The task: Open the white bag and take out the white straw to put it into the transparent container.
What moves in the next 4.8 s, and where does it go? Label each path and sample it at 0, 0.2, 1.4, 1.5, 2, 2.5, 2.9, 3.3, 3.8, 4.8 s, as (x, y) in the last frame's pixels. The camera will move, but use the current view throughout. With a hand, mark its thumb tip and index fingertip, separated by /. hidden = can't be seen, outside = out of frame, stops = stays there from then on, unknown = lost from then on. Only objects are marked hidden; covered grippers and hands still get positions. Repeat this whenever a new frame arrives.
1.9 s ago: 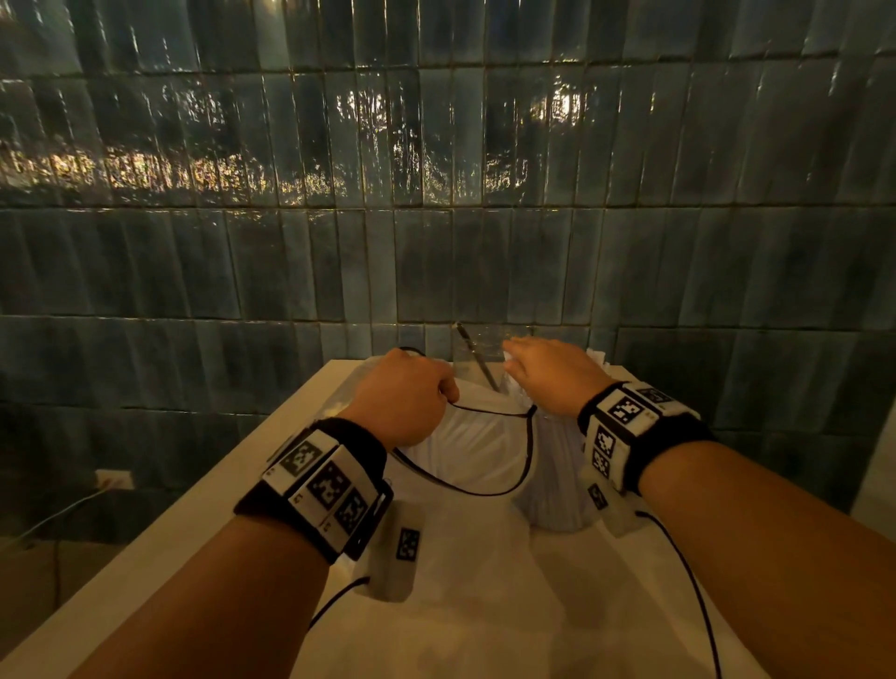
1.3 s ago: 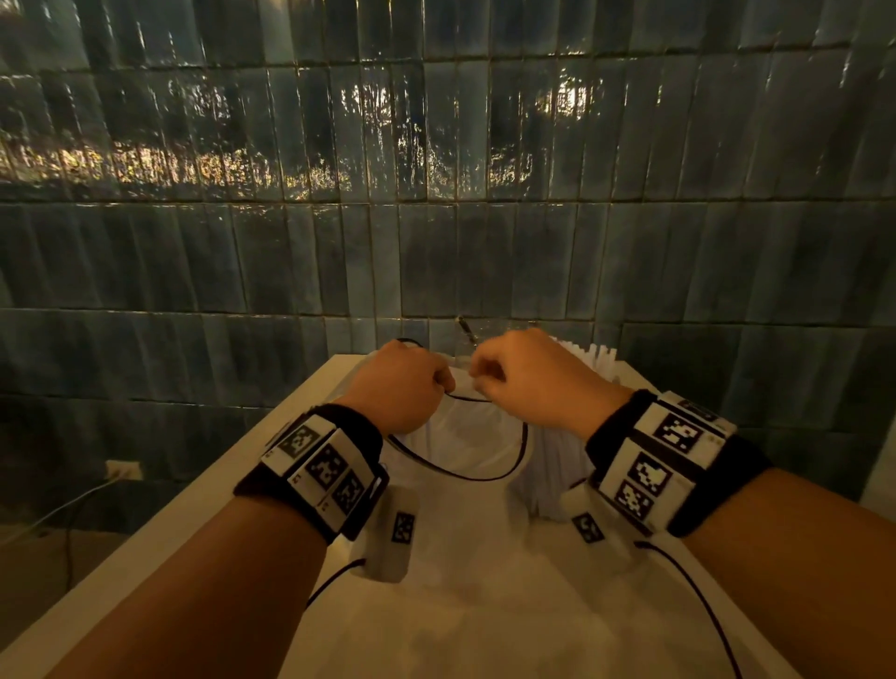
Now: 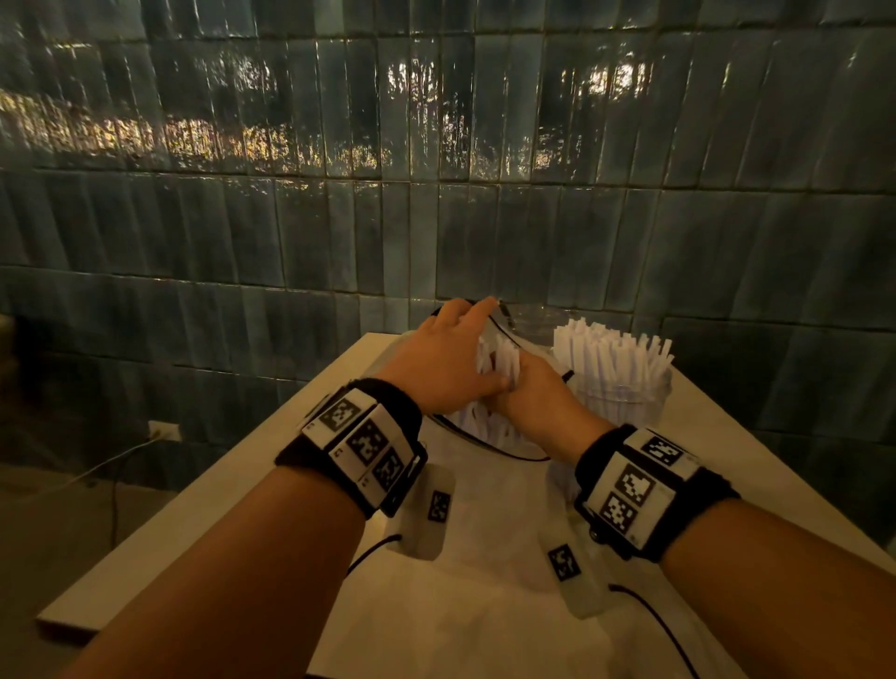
white bag with black trim: (490, 469) (489, 471) (493, 474) (493, 473) (494, 473) (504, 453) (509, 450) (509, 457) (506, 457) (501, 455)
bunch of white straws: (493, 385) (489, 387) (498, 391) (499, 389) (504, 398) (565, 342) (613, 265) (631, 282) (604, 354) hidden
left hand: (510, 379)/(493, 293) (504, 379)/(489, 293) (502, 388)/(509, 334) (498, 383)/(509, 343) (481, 355)/(480, 358) (482, 366)/(498, 363) (497, 361)/(508, 371) (493, 362)/(495, 381) (491, 361)/(491, 381) (482, 363)/(482, 382)
right hand: (476, 384)/(465, 356) (474, 409)/(463, 374) (475, 409)/(467, 371) (477, 405)/(467, 370) (477, 423)/(466, 377) (537, 324)/(542, 322) (599, 218)/(608, 211) (612, 231)/(618, 227) (579, 312)/(581, 313) (530, 323)/(540, 313)

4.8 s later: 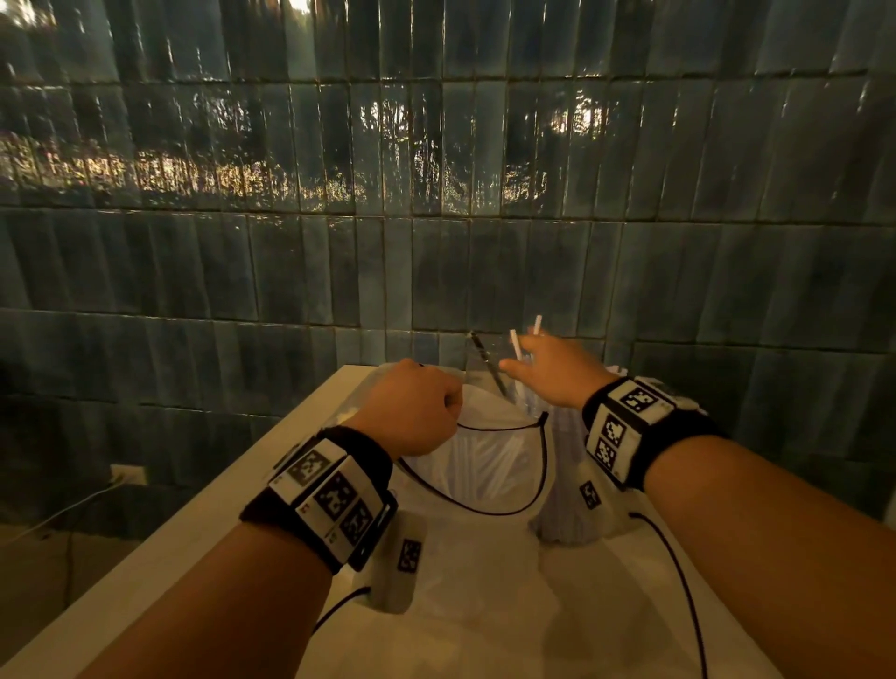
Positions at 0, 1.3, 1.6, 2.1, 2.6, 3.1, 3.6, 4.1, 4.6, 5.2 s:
white bag with black trim: (470, 497) (468, 500) (467, 497) (466, 500) (465, 498) (470, 500) (466, 498) (452, 511) (441, 507) (441, 507)
left hand: (450, 402)/(449, 422) (445, 403)/(447, 421) (444, 402)/(448, 421) (442, 403)/(444, 423) (443, 403)/(445, 423) (445, 410)/(446, 427) (436, 407)/(438, 423) (425, 405)/(448, 402) (439, 418)/(440, 356) (436, 415)/(442, 375)
right hand: (498, 359)/(509, 347) (552, 319)/(541, 353) (510, 324)/(525, 254) (511, 362)/(507, 366) (531, 361)/(527, 359) (543, 366)/(529, 354) (502, 363)/(481, 370) (430, 472)/(457, 478) (389, 456)/(402, 440) (408, 460)/(405, 430)

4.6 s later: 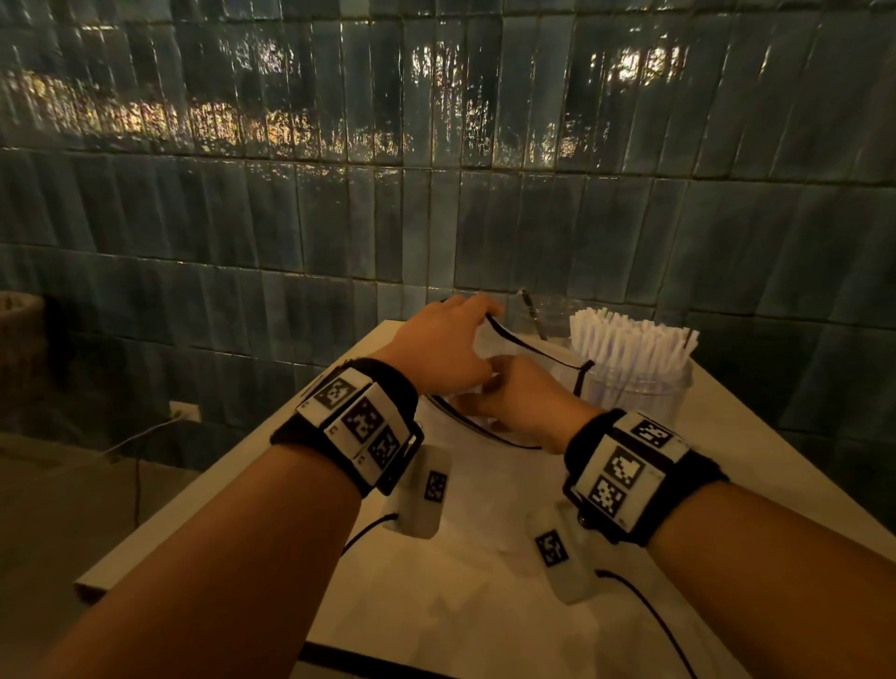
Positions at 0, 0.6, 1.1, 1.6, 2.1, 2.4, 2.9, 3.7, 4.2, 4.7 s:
white bag with black trim: (496, 451) (495, 451) (498, 453) (497, 450) (502, 451) (506, 446) (517, 443) stops
bunch of white straws: hidden (491, 379) (494, 384) (495, 385) (516, 381) (568, 317) (656, 247) (627, 330) (628, 335) (608, 325)
left hand: (498, 365)/(500, 305) (494, 363)/(500, 325) (488, 356)/(498, 321) (487, 383)/(505, 344) (491, 373)/(480, 370) (488, 375)/(491, 374) (506, 379)/(509, 379) stops
right hand: (447, 399)/(458, 385) (464, 405)/(460, 377) (462, 407)/(469, 407) (467, 406)/(460, 383) (483, 401)/(473, 355) (533, 303)/(538, 298) (624, 218)/(633, 212) (603, 291)/(611, 287) (599, 301)/(605, 297) (593, 256)/(658, 202)

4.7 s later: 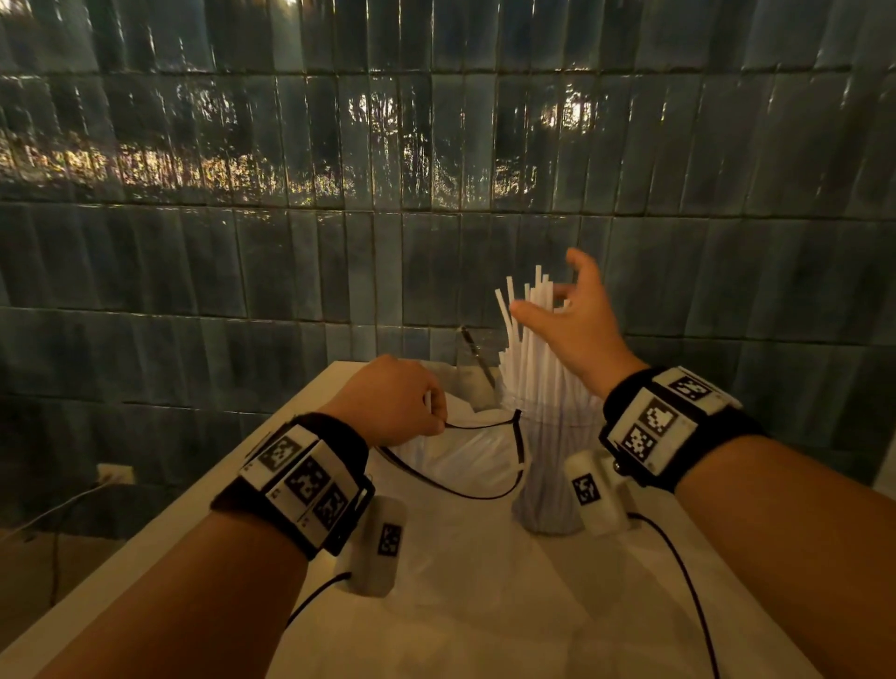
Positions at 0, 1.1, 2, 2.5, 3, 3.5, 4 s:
left hand: (440, 420)/(443, 422) (441, 423)/(443, 426) (436, 422)/(440, 424) (445, 423)/(446, 427) (441, 423)/(445, 426) (431, 420)/(432, 420) (417, 398)/(430, 397)
right hand: (512, 300)/(568, 247) (479, 325)/(485, 285) (512, 341)/(521, 324) (518, 348)/(510, 354) (520, 345)/(518, 354) (450, 384)/(438, 387) (424, 441)/(412, 421)

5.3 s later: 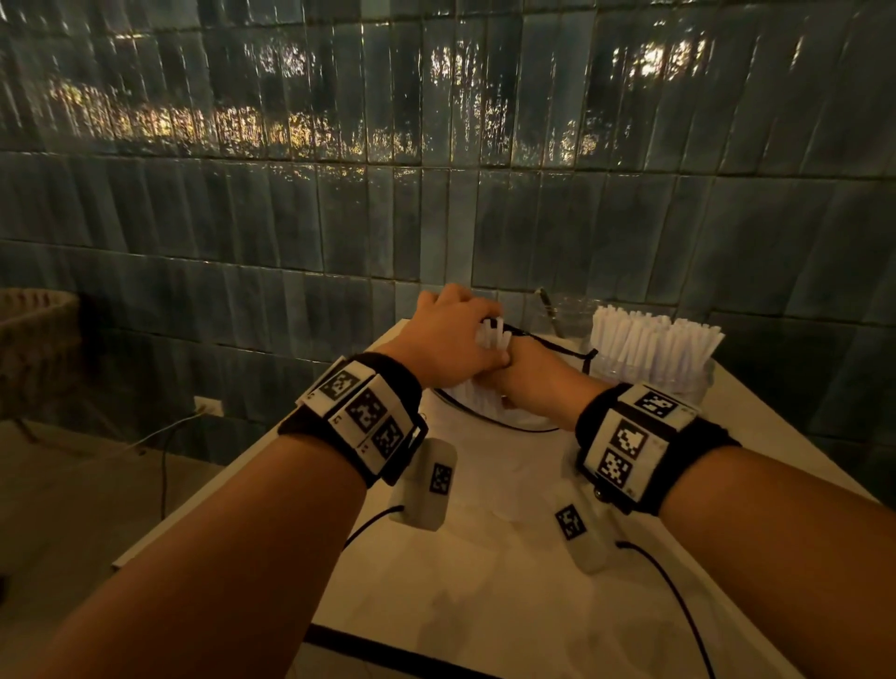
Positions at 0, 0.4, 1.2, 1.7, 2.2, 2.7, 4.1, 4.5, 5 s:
white bag with black trim: (504, 437) (511, 437) (506, 438) (507, 431) (516, 390) (508, 395) (497, 448) (576, 461) (576, 461)
bunch of white straws: (491, 357) (500, 365) (508, 366) (517, 368) (527, 329) (531, 330) (579, 355) (558, 354) (549, 349)
left hand: (506, 356)/(500, 309) (509, 382)/(513, 296) (489, 363)/(512, 258) (490, 352)/(499, 299) (479, 273)/(493, 271) (464, 298)/(477, 298) (541, 500)/(549, 424) (583, 443)/(554, 358) (576, 405)/(554, 417)
right hand: (472, 367)/(460, 345) (461, 401)/(456, 378) (470, 386)/(470, 348) (486, 378)/(483, 348) (501, 323)/(492, 309) (492, 327)/(503, 329) (555, 293)/(560, 291) (535, 302)/(537, 300) (538, 243)/(557, 193)

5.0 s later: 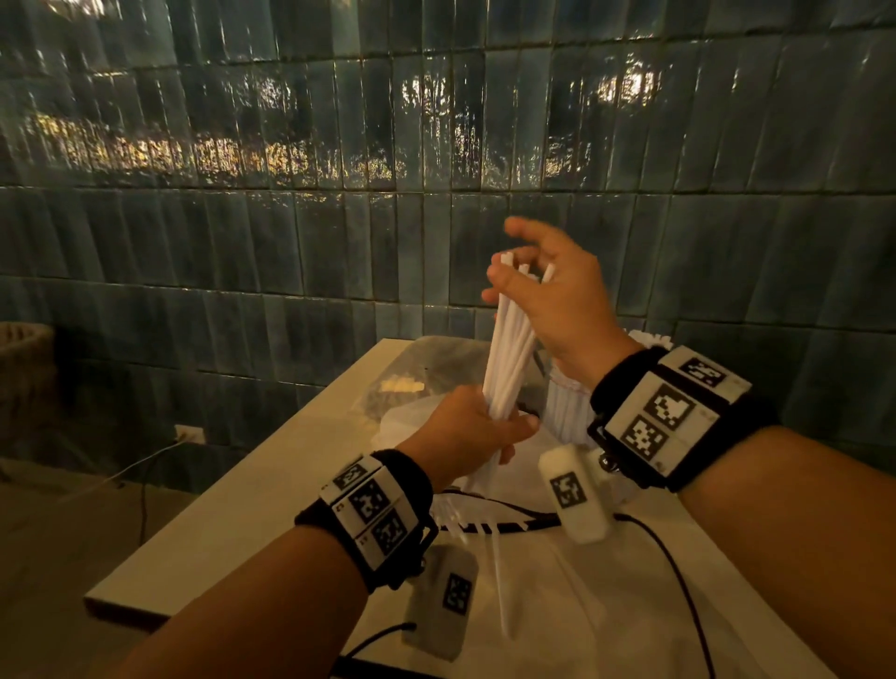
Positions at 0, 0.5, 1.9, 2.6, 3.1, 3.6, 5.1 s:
bunch of white straws: (505, 364) (522, 379) (636, 295) (608, 364) hidden hidden hidden
left hand: (535, 416)/(514, 428) (553, 424)/(534, 419) (589, 436)/(590, 371) (591, 437)/(600, 371) stops
right hand: (489, 267)/(504, 221) (526, 275)/(511, 287) (619, 264)/(623, 266) (581, 322)/(629, 278) (574, 284)/(575, 257) (570, 322)/(563, 280) (566, 324)/(581, 306)

